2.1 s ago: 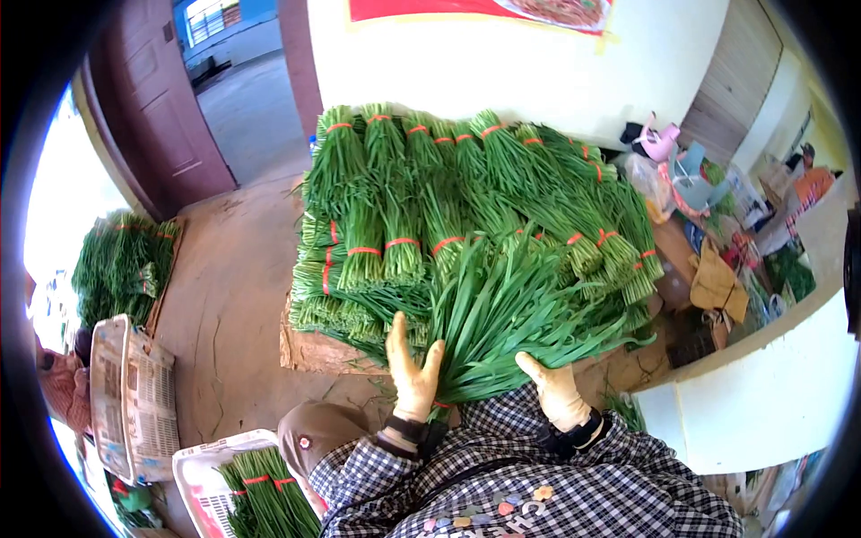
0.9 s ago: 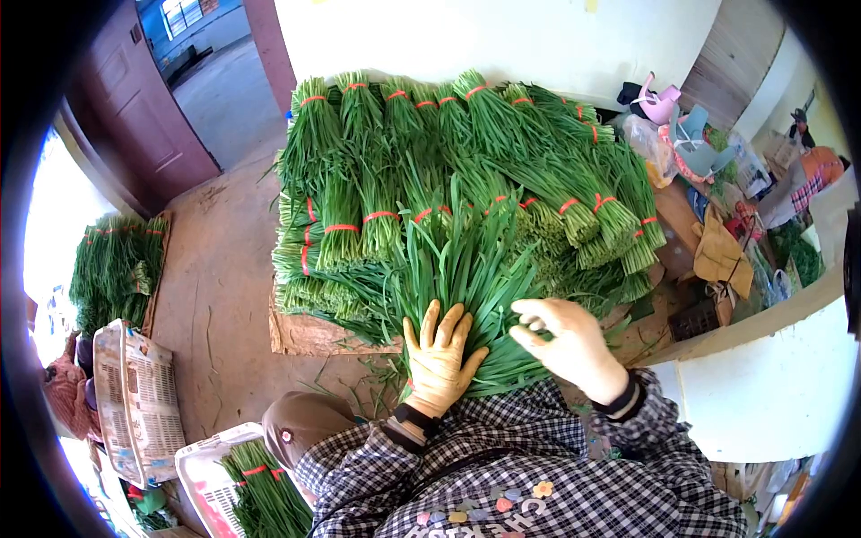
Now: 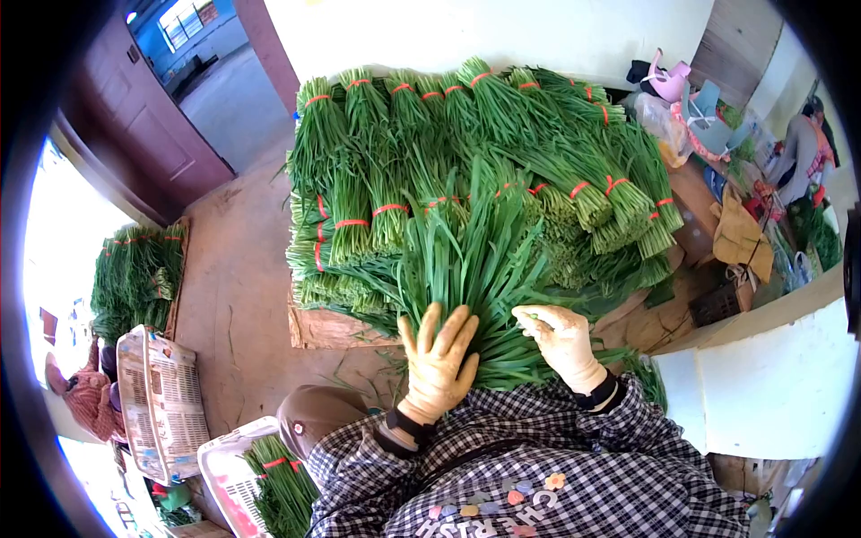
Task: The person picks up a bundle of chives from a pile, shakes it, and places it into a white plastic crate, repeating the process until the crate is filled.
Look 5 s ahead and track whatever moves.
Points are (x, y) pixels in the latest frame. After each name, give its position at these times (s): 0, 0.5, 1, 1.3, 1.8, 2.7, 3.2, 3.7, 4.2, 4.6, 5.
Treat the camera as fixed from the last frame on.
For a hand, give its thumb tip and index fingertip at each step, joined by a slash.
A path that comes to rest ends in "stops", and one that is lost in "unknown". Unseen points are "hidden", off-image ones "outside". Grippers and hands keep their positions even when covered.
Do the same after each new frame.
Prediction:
chive bundle with red band: (467, 296) (471, 297) (493, 312) (491, 314) (516, 311) (504, 308) (514, 313) (491, 308) (488, 313) (477, 318) (397, 292)
left hand: (469, 355)/(469, 314) (461, 362)/(429, 320) (461, 377)/(439, 331) (438, 375)/(434, 347) (485, 368)/(456, 315) (482, 374)/(449, 315) (488, 349)/(453, 304) (466, 338)/(465, 322) (470, 340)/(468, 323) (452, 337)/(454, 323) (372, 316)/(386, 311)
right hand: (524, 316)/(519, 305) (505, 349)/(500, 350) (551, 352)/(543, 341) (512, 413)/(512, 406) (537, 371)/(528, 360) (480, 375)/(480, 373) (662, 388)/(670, 384) (529, 346)/(527, 314) (517, 334)/(513, 287) (529, 336)/(530, 309) (498, 352)/(508, 300)

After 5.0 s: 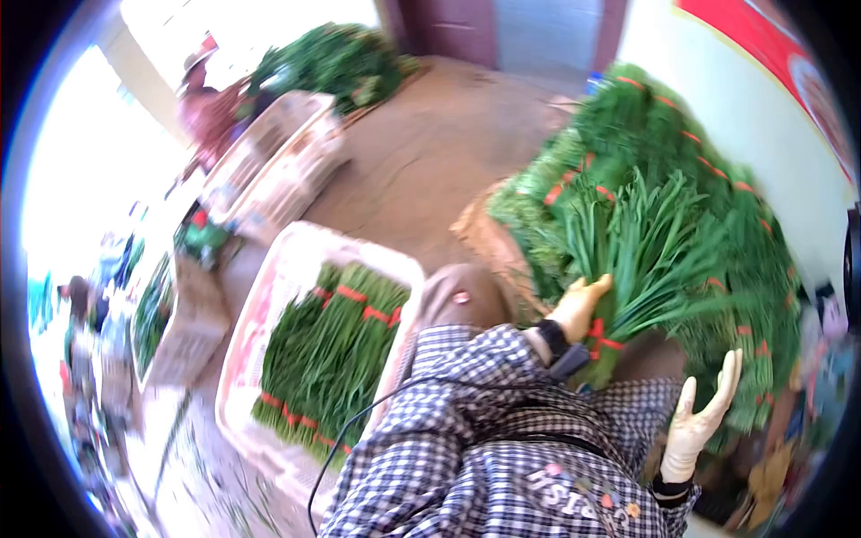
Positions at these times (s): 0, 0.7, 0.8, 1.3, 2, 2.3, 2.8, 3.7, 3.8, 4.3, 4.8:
chive bundle with red band: (630, 276) (417, 221) (340, 255) (223, 365) (320, 315) (319, 311) (312, 312) stops
chive bundle with red band: (753, 324) (753, 324) (753, 324) (753, 324) (753, 324) (753, 324) (751, 341) (745, 369) (736, 361) (604, 267) (608, 266)
left hand: (610, 274)/(609, 280) (457, 320)/(451, 289) (412, 320)/(414, 298) (252, 350)/(221, 318) (335, 289)/(325, 280) (337, 294)/(317, 282) unknown
right hand: (690, 376)/(724, 349) (474, 298)/(482, 245) (401, 327)/(405, 268) (436, 293)/(440, 283) (507, 303)/(508, 290) (555, 304)/(549, 283) unknown

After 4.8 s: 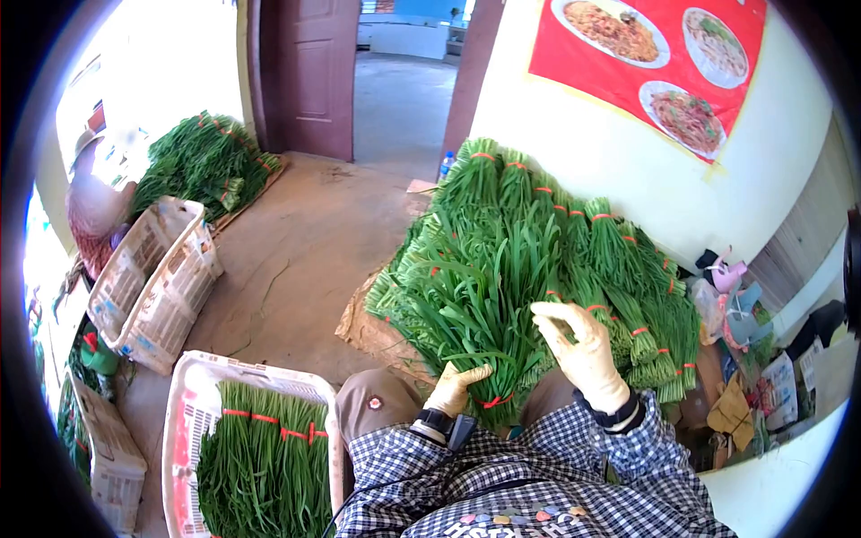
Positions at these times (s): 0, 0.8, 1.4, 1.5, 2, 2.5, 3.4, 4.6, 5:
chive bundle with red band: (491, 330) (510, 347) (516, 350) (516, 350) (527, 345) (521, 346) (586, 396) (569, 399) (575, 402)
left hand: (489, 363)/(489, 347) (501, 379)/(499, 357) (509, 391)/(507, 362) (508, 391)/(505, 362) (507, 377)/(505, 363) (497, 372)/(496, 360) (556, 433)/(597, 396) (549, 442)/(593, 410) (548, 442)/(591, 409)
right hand: (541, 323)/(539, 305) (639, 293)/(635, 300) (580, 320)/(575, 308) (577, 317)/(574, 307) (552, 345)/(561, 316) (575, 338)/(577, 324) (711, 374)/(710, 364) (599, 401)/(604, 393) (648, 385)/(657, 374)

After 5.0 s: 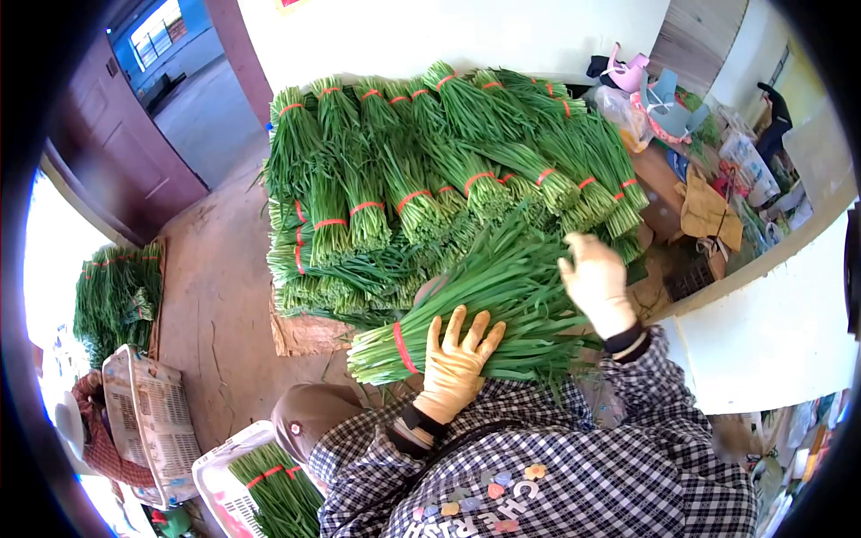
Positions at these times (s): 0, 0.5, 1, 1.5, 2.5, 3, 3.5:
chive bundle with red band: (478, 320) (464, 307) (383, 375) (168, 530) outside (242, 519) (261, 515)
left hand: (479, 372)/(501, 319) (489, 351)/(495, 324) (386, 397)/(317, 369) outside/(161, 517) outside (249, 510)/(218, 502) (259, 498)/(233, 492)
right hand: (564, 254)/(569, 236) (411, 373)/(355, 315) (347, 369)/(294, 275) (201, 469)/(161, 425) (258, 499)/(251, 506) (275, 492)/(265, 490) (264, 499)/(262, 499)

